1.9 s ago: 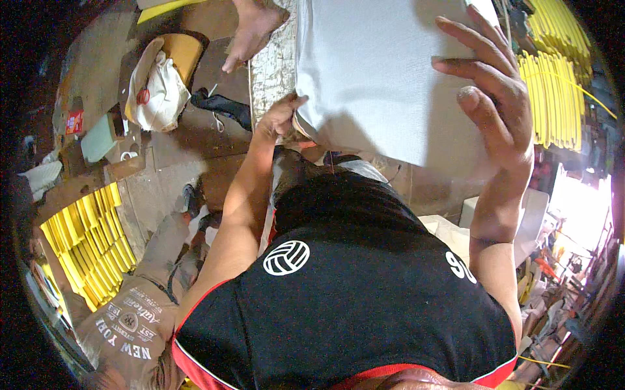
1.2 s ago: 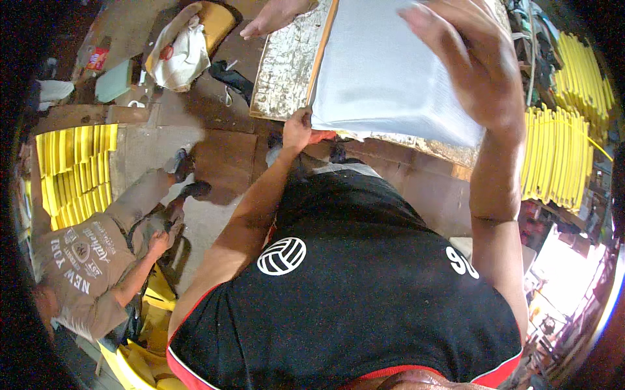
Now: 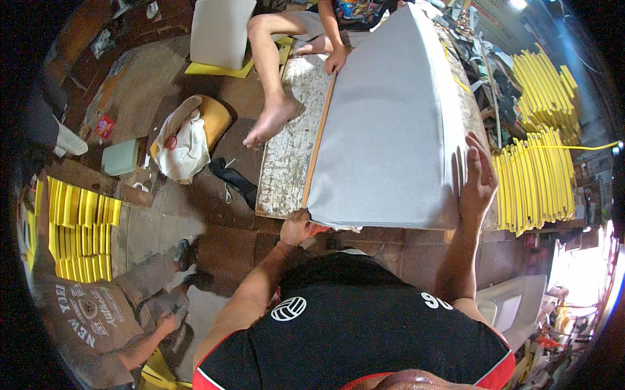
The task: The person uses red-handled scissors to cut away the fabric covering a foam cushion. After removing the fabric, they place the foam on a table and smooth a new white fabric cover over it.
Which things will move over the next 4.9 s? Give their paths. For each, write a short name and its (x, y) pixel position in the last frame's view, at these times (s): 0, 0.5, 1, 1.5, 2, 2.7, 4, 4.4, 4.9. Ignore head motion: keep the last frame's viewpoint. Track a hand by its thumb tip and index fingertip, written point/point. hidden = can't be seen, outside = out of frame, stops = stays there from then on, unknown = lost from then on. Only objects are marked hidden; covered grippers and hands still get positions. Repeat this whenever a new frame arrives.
cushion with white fabric cover: (389, 132) (404, 136) (355, 148) (343, 164) (336, 165) (328, 179) (321, 202) (306, 199) (307, 182)
left hand: (313, 222)/(307, 219) (312, 220)/(307, 214) (268, 208)/(264, 200) (267, 213)/(248, 199) (270, 216)/(266, 203) (275, 225)/(271, 219) (280, 212)/(276, 207) (273, 212)/(276, 209) (271, 212)/(274, 212)
right hand: (474, 149)/(470, 139) (483, 184)/(476, 171) (432, 196)/(416, 196) (358, 200)/(356, 196) (276, 201)/(277, 199) (272, 217)/(279, 216) (268, 244)/(276, 220) (258, 246)/(261, 231) (258, 236)/(265, 229)

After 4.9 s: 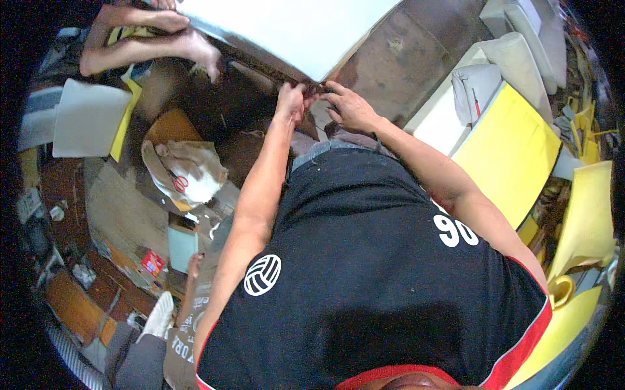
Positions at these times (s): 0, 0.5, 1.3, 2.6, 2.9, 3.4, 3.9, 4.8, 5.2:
cushion with white fabric cover: (298, 29) (297, 12) outside outside outside outside outside outside outside
left hand: (306, 84)/(307, 81) (277, 83)/(292, 87) (246, 59)/(255, 53) (242, 65)/(247, 64) (254, 54)/(259, 56) (264, 53)/(270, 56) (248, 65)/(255, 67) (234, 83)/(245, 94) (243, 63)/(237, 73)
right hand: (329, 108)/(324, 96) (285, 58)/(293, 25) (333, 15)/outside (335, 18)/outside (343, 15)/outside (344, 13)/outside (337, 1)/outside outside outside

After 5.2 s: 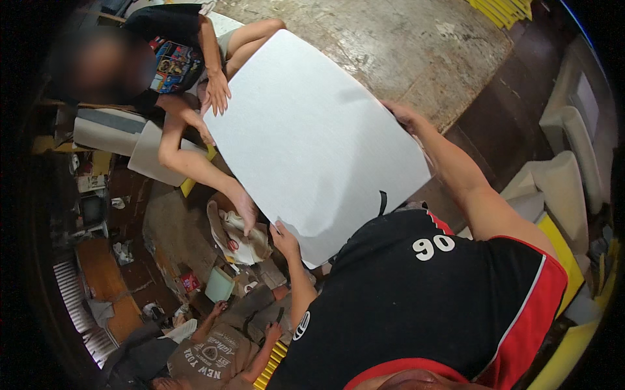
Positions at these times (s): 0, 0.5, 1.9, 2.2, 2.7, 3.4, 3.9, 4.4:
cushion with white fabric cover: (308, 144) (306, 144) (309, 144) (307, 149) (300, 148) (312, 180) (325, 179) (301, 178)
left hand: (274, 223)/(273, 221) (274, 227)/(275, 225) (262, 218)/(272, 215) (267, 214)/(279, 210) (270, 210)/(278, 208) (290, 246)/(299, 244) (292, 231)/(307, 231) (285, 229)/(297, 225)
right hand: (382, 98)/(372, 109) (375, 96)/(369, 97) (327, 212)/(312, 193) (343, 117)/(345, 90) (271, 192)/(262, 167) (313, 205)/(299, 190) (294, 167)/(286, 142) (278, 242)/(273, 216)

